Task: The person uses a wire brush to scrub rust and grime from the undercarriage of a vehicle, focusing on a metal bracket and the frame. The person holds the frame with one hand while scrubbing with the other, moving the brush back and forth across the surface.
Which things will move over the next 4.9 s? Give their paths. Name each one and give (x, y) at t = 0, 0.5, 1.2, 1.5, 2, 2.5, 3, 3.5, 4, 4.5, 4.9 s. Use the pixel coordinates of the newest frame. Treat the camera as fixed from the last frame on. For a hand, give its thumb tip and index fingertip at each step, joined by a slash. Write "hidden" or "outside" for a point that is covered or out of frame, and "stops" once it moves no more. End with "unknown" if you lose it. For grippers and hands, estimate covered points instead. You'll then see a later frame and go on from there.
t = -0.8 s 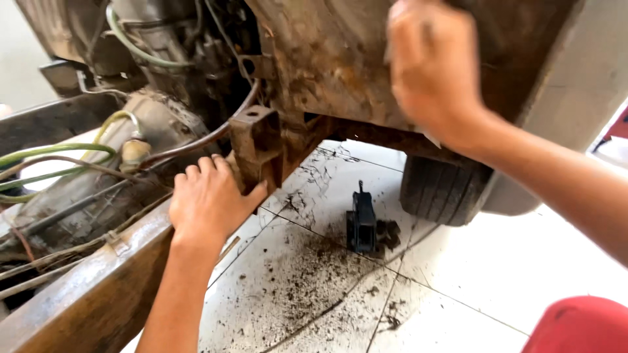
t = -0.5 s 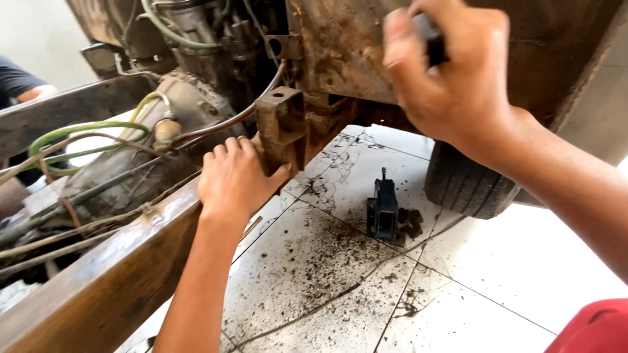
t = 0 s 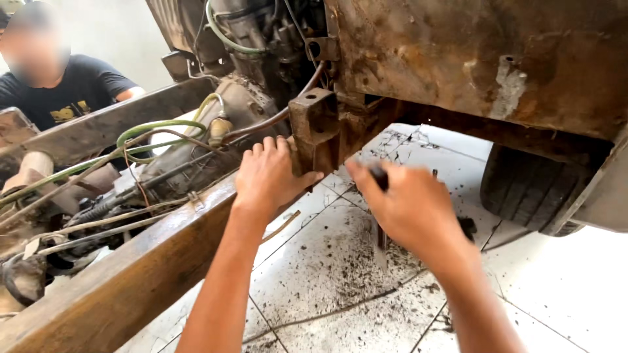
metal scraper with dark handle: (379, 218) (375, 175) (372, 177) (366, 198) (280, 300) outside hidden hidden hidden hidden hidden
black-handled wire brush: hidden hidden hidden hidden outside outside outside (172, 293) (252, 224) (237, 205) (223, 186)
left hand: (321, 179)/(276, 142) (316, 178)/(273, 138) (310, 179)/(279, 146) (314, 190)/(297, 137) outside outside outside outside outside outside outside
right hand: (352, 169)/(362, 181) (382, 199)/(381, 181) (382, 193)/(380, 183) (378, 215)/(372, 209) (301, 292)/(299, 294) outside outside (226, 298)/(216, 276) (292, 244)/(285, 225) (273, 166)/(292, 163) (272, 187)/(288, 186)

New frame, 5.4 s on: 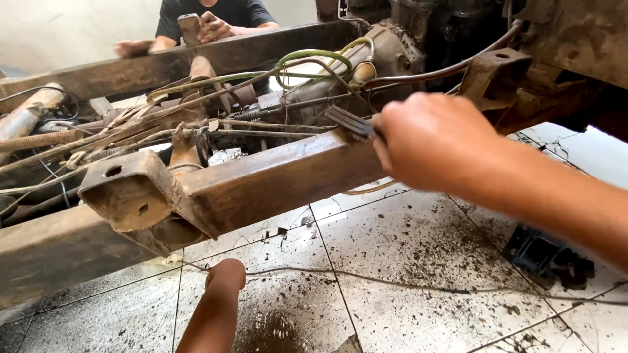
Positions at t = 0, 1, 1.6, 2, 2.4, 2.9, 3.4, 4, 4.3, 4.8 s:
black-handled wire brush: (363, 126) (207, 146) (381, 171) (457, 157) (460, 182) (456, 168) (430, 208) outside (582, 81) (568, 107)
right hand: (381, 134)/(395, 151) (222, 144)/(238, 147) (391, 180)/(387, 157) (437, 192)/(442, 174) (446, 207)/(452, 193) (441, 197)/(446, 184) (421, 221)/(422, 210) (614, 197)/(619, 172) (600, 104)/(602, 119) (582, 118)/(562, 112)

